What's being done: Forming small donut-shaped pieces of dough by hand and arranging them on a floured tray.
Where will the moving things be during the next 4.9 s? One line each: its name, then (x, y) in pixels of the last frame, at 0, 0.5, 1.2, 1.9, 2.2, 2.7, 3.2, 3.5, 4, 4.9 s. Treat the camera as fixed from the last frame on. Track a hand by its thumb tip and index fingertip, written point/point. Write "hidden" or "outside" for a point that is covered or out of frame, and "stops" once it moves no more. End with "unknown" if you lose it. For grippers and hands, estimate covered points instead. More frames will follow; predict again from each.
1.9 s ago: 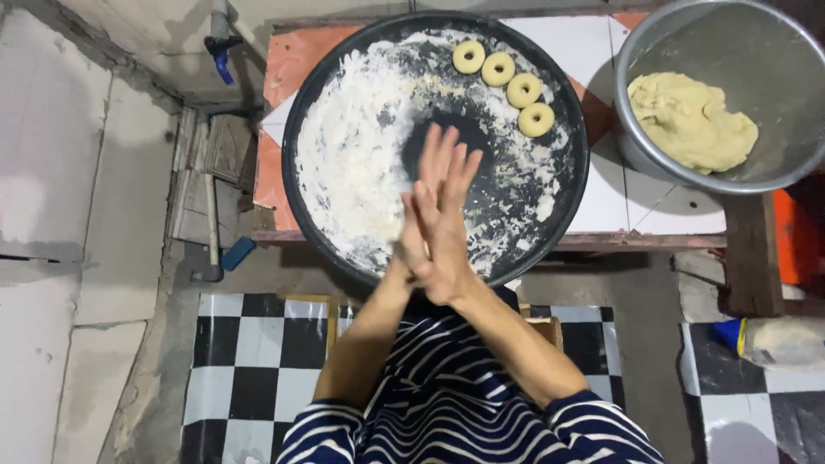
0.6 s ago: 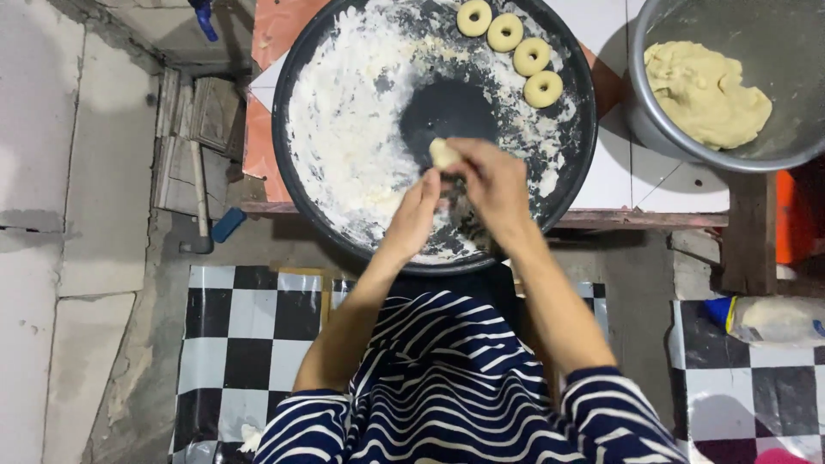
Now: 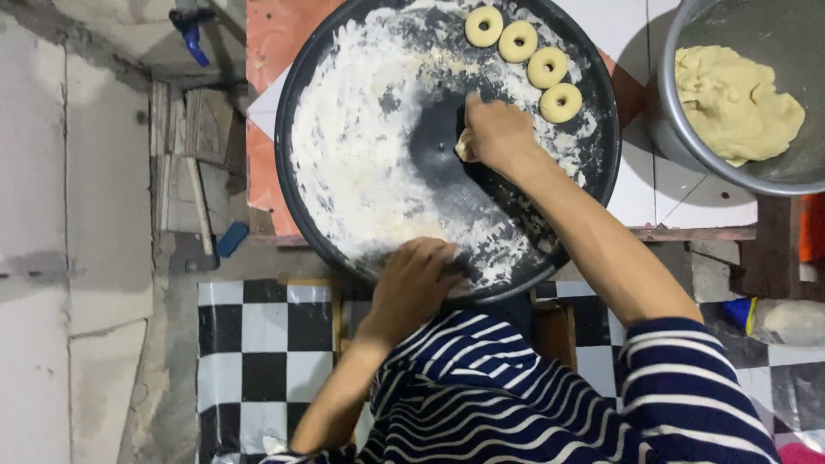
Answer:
small piece of dough: (465, 147) (454, 134) (446, 136) (447, 158) (447, 143) (451, 140) (452, 134) (442, 124) (451, 152) hidden
left hand: (462, 281)/(456, 249) (448, 272)/(448, 252) (442, 269)/(449, 256) (445, 267)/(448, 246) (444, 268)/(450, 248) (443, 265)/(444, 244) (449, 267)/(449, 250) (446, 267)/(446, 252) (453, 269)/(456, 251) (452, 270)/(454, 260)
right hand: (474, 155)/(474, 132) (474, 124)/(467, 136) (448, 140)/(458, 102) (463, 168)/(457, 163) (459, 136)/(457, 104) (463, 163)/(454, 153) (453, 135)/(462, 94) (454, 134)/(447, 127) (467, 156)/(460, 107) (459, 154)/(449, 135)

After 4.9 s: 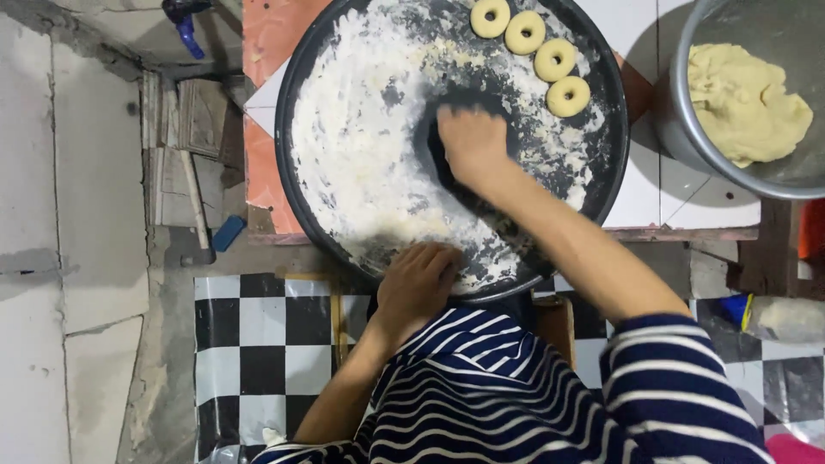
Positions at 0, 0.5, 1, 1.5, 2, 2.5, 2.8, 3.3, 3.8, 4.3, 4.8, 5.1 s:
small piece of dough: hidden hidden (454, 149) (450, 127) (457, 127) (447, 116) (448, 121) (449, 128) (450, 135) (445, 105) (453, 146) (456, 132)
right hand: (462, 147)/(452, 127) (455, 117)/(448, 113) (468, 141)/(465, 123) (456, 122)/(459, 128) (460, 127)/(462, 81) (458, 126)/(449, 115) (467, 150)/(464, 144) (453, 101)/(447, 100) (474, 149)/(467, 136) (473, 93)/(459, 101) (469, 155)/(469, 147) (463, 126)/(470, 106)

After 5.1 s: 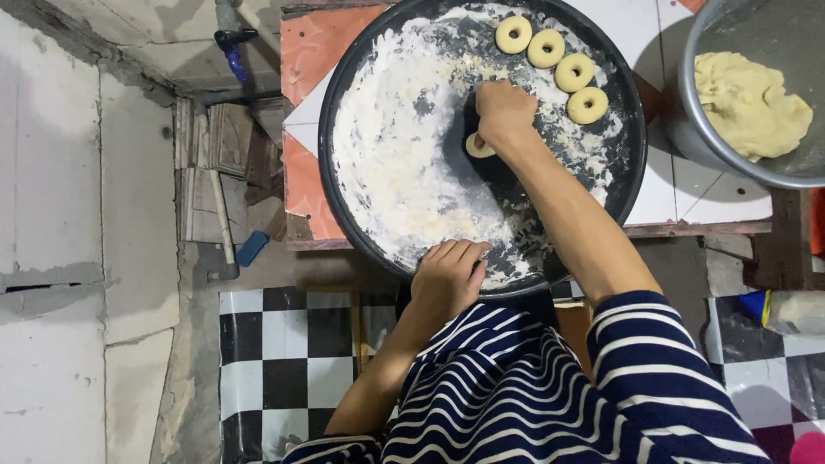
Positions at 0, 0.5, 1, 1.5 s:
right hand: (484, 139)/(490, 121) (488, 159)/(485, 153) (491, 159)/(492, 146) (488, 162)/(492, 146)

